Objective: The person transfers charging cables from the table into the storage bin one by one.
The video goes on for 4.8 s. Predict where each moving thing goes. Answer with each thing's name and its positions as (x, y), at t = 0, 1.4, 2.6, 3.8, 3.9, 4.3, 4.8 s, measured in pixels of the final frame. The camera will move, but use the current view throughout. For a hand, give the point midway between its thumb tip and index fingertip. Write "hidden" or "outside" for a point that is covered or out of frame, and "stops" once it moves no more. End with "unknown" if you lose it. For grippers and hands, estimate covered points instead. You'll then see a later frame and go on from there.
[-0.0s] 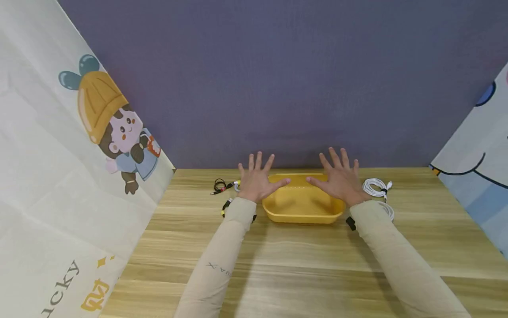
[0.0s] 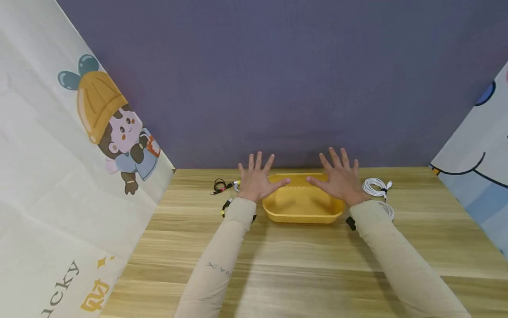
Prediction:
coiled white cable with black strap: (384, 210) (384, 210) (384, 210) (385, 187) stops

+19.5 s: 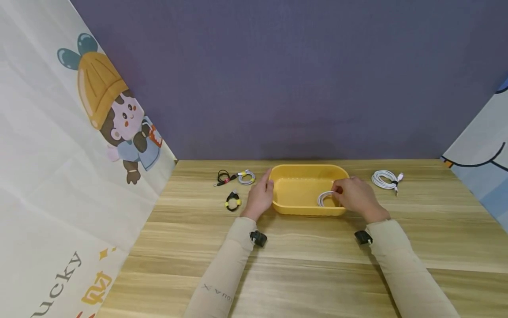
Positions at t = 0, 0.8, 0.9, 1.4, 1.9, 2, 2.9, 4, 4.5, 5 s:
coiled white cable with black strap: (329, 200) (326, 199) (327, 199) (328, 194) (329, 187) stops
coiled white cable with black strap: (385, 180) (385, 180) (385, 180) (385, 180) (385, 180) (385, 180) (385, 180) (385, 180) (385, 180) (389, 165)
right hand: (336, 195) (335, 197) (335, 196) (336, 191) (337, 183) (336, 182) (337, 176) (371, 159) (380, 166) (378, 171)

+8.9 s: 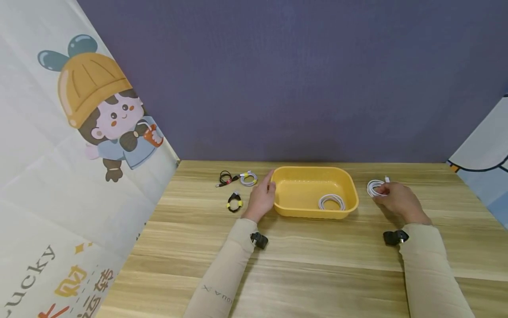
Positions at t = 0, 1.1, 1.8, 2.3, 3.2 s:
coiled white cable with black strap: (379, 189) (378, 189) (377, 171) (378, 172) (381, 167)
right hand: (381, 198) (382, 196) (382, 178) (382, 177) (387, 172)

